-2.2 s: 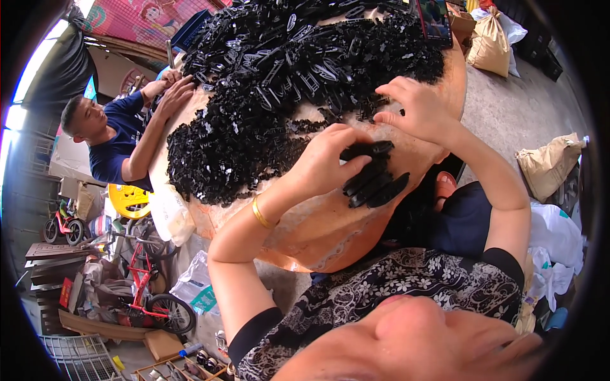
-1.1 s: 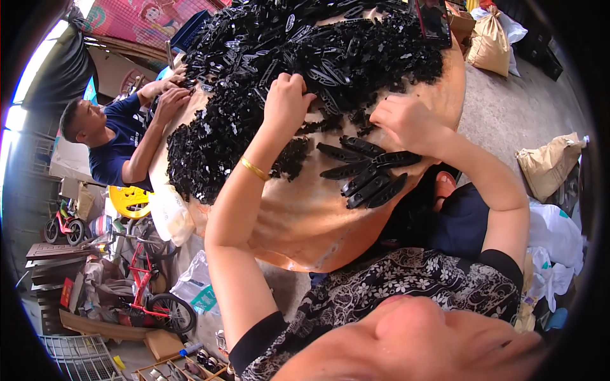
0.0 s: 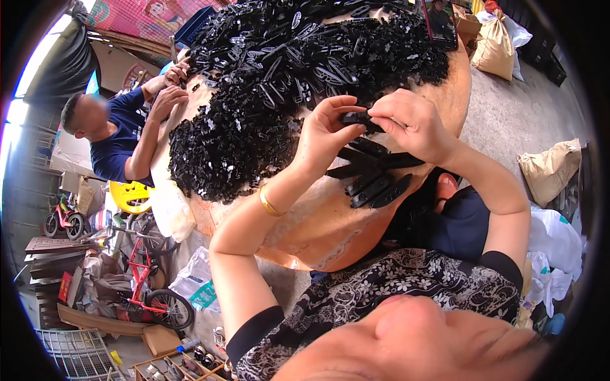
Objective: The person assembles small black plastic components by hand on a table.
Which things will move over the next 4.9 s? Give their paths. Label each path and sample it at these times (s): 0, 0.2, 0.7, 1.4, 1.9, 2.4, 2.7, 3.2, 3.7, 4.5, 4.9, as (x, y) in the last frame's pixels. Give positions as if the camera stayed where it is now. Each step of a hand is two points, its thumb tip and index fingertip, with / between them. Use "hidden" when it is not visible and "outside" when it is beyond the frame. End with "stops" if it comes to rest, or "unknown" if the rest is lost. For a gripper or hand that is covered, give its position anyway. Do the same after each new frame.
black oblong plastic shell: (356, 118) (355, 120) (361, 128) (369, 143) (367, 163) stops
black oblong plastic shell: hidden hidden hidden hidden hidden hidden hidden (335, 108) (353, 125) (356, 135) (357, 132)
left hand: (362, 128)/(355, 99) (361, 127)/(353, 102) (361, 137)/(355, 107) (348, 118)/(346, 97) (304, 104)/(297, 95) (299, 110)/(300, 100) (304, 102)/(305, 88) (341, 115)/(336, 100) (361, 135)/(359, 118) (351, 115)/(366, 124) (365, 139)/(367, 124)
right hand: (378, 121)/(377, 113) (384, 129)/(376, 121) (376, 142)/(370, 124) (382, 153)/(374, 138) (380, 134)/(375, 126) (382, 134)/(378, 126) (383, 133)/(376, 127) (385, 114)/(378, 105) (376, 129)/(376, 122) (384, 139)/(372, 134) (385, 138)/(373, 131)

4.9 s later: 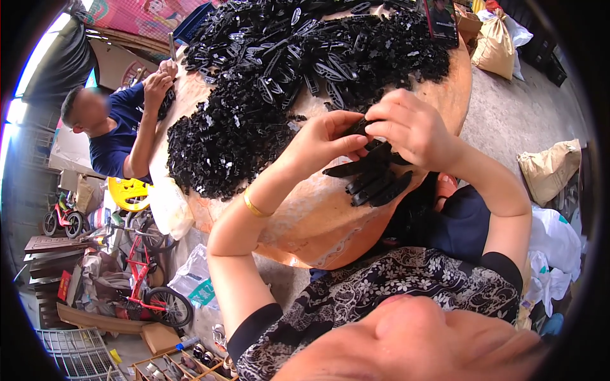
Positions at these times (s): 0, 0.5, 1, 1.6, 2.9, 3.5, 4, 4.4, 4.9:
black oblong plastic shell: (358, 129) (369, 125) (375, 141) stops
black oblong plastic shell: hidden hidden hidden (335, 91) (352, 124) (357, 122) (356, 124) (359, 116) (360, 121)
left hand: (366, 136)/(368, 121) (360, 138)/(364, 114) (316, 93)/(314, 79) (306, 85)/(315, 81) (356, 124)/(359, 114) (359, 123)/(365, 111) stops
right hand: (386, 135)/(374, 128) (379, 133)/(371, 114) (377, 122)/(369, 110) (384, 100)/(379, 90) (376, 130)/(369, 122) (375, 124)/(376, 115) (375, 128)/(374, 117) (377, 121)/(374, 109) (377, 119)/(377, 111)

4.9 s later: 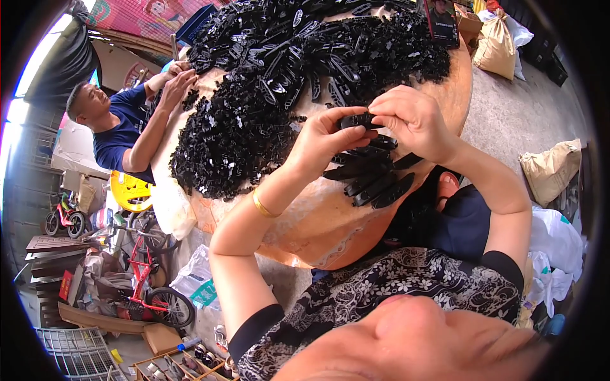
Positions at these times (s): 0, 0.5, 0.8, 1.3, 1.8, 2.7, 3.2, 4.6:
black oblong plastic shell: (360, 121) (361, 120) (364, 126) (374, 144) stops
black oblong plastic shell: hidden hidden hidden hidden (301, 84) (352, 114) (362, 126) (393, 132)
left hand: (360, 128)/(365, 112) (362, 130)/(361, 110) (364, 139)/(364, 117) (299, 100)/(290, 91) (312, 91)/(301, 74) (342, 102)/(357, 96) (360, 124)/(369, 124) (345, 105)/(331, 88)
right hand: (377, 119)/(377, 112) (378, 129)/(374, 114) (379, 135)/(373, 116) (389, 122)/(390, 115) (388, 102)/(380, 90) (381, 111)/(378, 105) (385, 133)/(373, 125) (403, 118)/(401, 105)

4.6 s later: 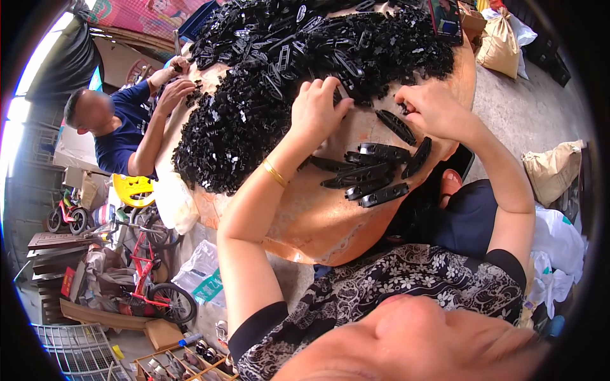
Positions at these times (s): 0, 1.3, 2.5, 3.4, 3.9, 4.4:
black oblong plastic shell: (339, 93) (363, 110) (369, 139) (369, 139) (369, 139) hidden
left hand: (348, 101)/(334, 84) (366, 122)/(365, 103) (354, 101)/(349, 90) (365, 122)/(366, 106) (365, 120)/(366, 105) (369, 126)/(367, 108)
right hand: (407, 114)/(404, 101) (379, 111)/(379, 100) (398, 101)/(397, 89) (386, 111)/(393, 103) (390, 123)/(385, 116) (384, 127)/(379, 110)

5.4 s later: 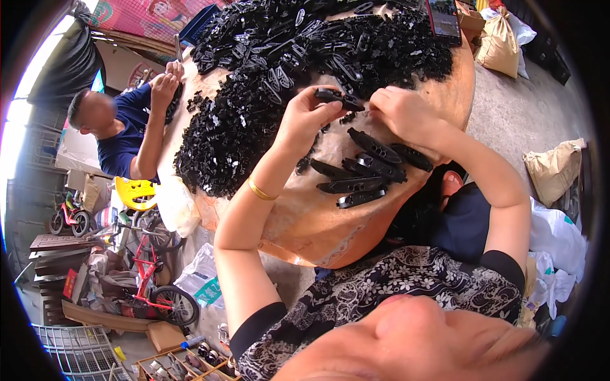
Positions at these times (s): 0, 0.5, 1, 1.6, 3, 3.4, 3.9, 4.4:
black oblong plastic shell: (339, 99) (356, 112) (352, 117) (352, 118) (354, 131) stops
black oblong plastic shell: hidden hidden hidden hidden (348, 99) (357, 94) (360, 122) (357, 121)
left hand: (337, 102)/(336, 90) (357, 118)/(356, 104) (343, 102)/(354, 93) (362, 122)/(365, 108) (341, 106)/(353, 87) (354, 106)/(352, 91) (375, 132)/(365, 117) (371, 124)/(367, 112)
right hand: (373, 112)/(376, 106) (376, 115)/(375, 108) (377, 117)/(373, 111) (379, 125)/(370, 111) (394, 95)/(392, 84) (397, 95)/(398, 90) (383, 121)/(384, 112) (383, 123)/(378, 119)

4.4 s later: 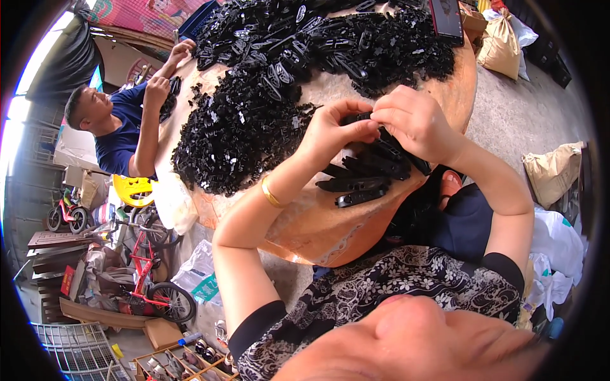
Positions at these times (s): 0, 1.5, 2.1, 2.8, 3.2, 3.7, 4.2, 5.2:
black oblong plastic shell: (358, 119) (380, 141) (380, 141) (380, 141) hidden hidden hidden hidden
black oblong plastic shell: hidden hidden (342, 101) (364, 110) (360, 124) (370, 124) (373, 122) hidden
bunch of black plastic shells: (362, 176) (362, 176) (362, 176) (362, 176) (362, 176) (362, 176) (362, 176) (427, 190)
left hand: (373, 123)/(369, 110) (278, 79)/(265, 50) (338, 97)/(349, 90) (363, 117)/(363, 100) (352, 105)/(367, 102) (370, 133)/(375, 118) (370, 141)/(375, 114) (415, 201)/(426, 174)
right hand: (384, 121)/(380, 117) (403, 93)/(393, 85) (394, 98)/(385, 91) (379, 112)/(382, 103) (385, 123)/(382, 114) (383, 128)/(376, 112) (387, 135)/(372, 110) (422, 156)/(413, 149)

